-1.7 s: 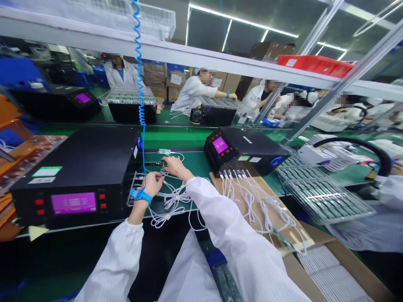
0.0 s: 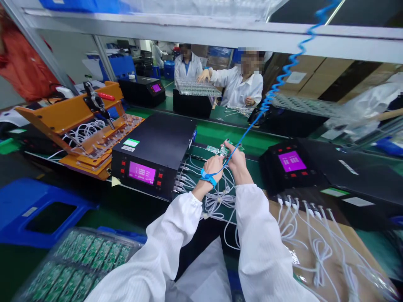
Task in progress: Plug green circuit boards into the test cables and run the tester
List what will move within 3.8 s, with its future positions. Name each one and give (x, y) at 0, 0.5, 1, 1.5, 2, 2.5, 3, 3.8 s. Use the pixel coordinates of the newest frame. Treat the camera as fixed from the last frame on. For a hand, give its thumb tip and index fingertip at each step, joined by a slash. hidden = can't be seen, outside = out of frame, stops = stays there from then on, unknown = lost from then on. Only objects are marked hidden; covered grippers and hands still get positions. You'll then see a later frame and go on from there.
bunch of green circuit boards: (225, 152) (203, 151) (202, 150) (216, 151) (237, 141) (237, 144) (211, 146) (236, 139)
left hand: (223, 158)/(224, 166) (208, 164)/(205, 161) (202, 157)/(201, 155) (211, 149)/(214, 156) (221, 153)/(220, 155) (208, 164)/(203, 158) (209, 159)/(209, 156) (219, 148)/(223, 156)
right hand: (228, 140)/(230, 142) (206, 153)/(202, 149) (205, 154)/(200, 149) (214, 153)/(211, 150) (227, 136)/(227, 141) (237, 138)/(234, 139) (214, 149)/(212, 146) (234, 141)/(232, 138)

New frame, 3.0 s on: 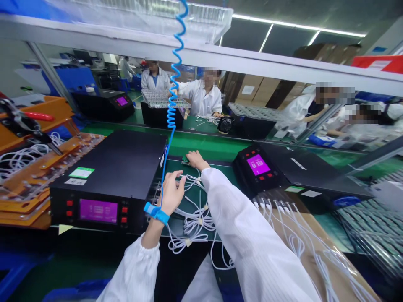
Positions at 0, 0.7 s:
bunch of green circuit boards: (186, 159) (207, 150)
left hand: (183, 177)/(182, 173) (191, 163)/(197, 170)
right hand: (189, 162)/(186, 159) (205, 153)/(203, 150)

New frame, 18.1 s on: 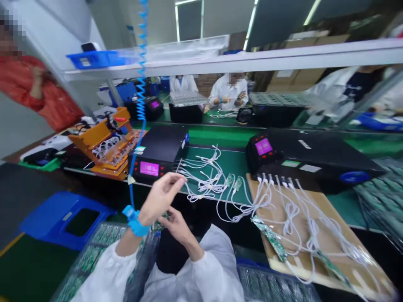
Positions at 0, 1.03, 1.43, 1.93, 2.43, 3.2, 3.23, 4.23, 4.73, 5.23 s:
bunch of green circuit boards: (162, 221) (196, 142) (204, 125) (206, 124) (207, 124) (213, 128) (213, 128) (215, 134) (214, 135) (212, 138)
white test cable: hidden hidden (211, 138) (214, 135) (214, 135) (216, 134) (216, 134) (220, 137) (221, 136) (219, 139)
right hand: (157, 217)/(159, 213) (213, 141)/(221, 142) (210, 137)/(210, 138) (213, 134)/(212, 136) (214, 133)/(212, 136) (215, 133)/(212, 134) (216, 133)/(213, 134) (220, 134)/(217, 135) (221, 136)/(218, 137) (218, 138)/(214, 139)

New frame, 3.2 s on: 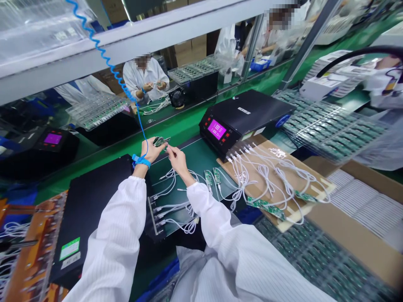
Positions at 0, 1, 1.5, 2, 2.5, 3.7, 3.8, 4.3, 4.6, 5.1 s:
bunch of green circuit boards: (160, 142) (167, 148) (166, 150) (167, 155) (161, 184) (150, 176) stops
white test cable: (168, 146) (174, 147) (175, 146) (175, 151) (174, 158) (171, 161) stops
left hand: (167, 143)/(163, 145) (170, 148)/(168, 149) (172, 148)/(171, 148) (170, 153)/(171, 153) (159, 173)/(162, 176) (152, 168)/(150, 171) stops
right hand: (167, 147)/(164, 147) (172, 145)/(169, 146) (175, 148)/(173, 149) (173, 152)/(170, 154) (161, 167)/(155, 166) (169, 165)/(167, 168) stops

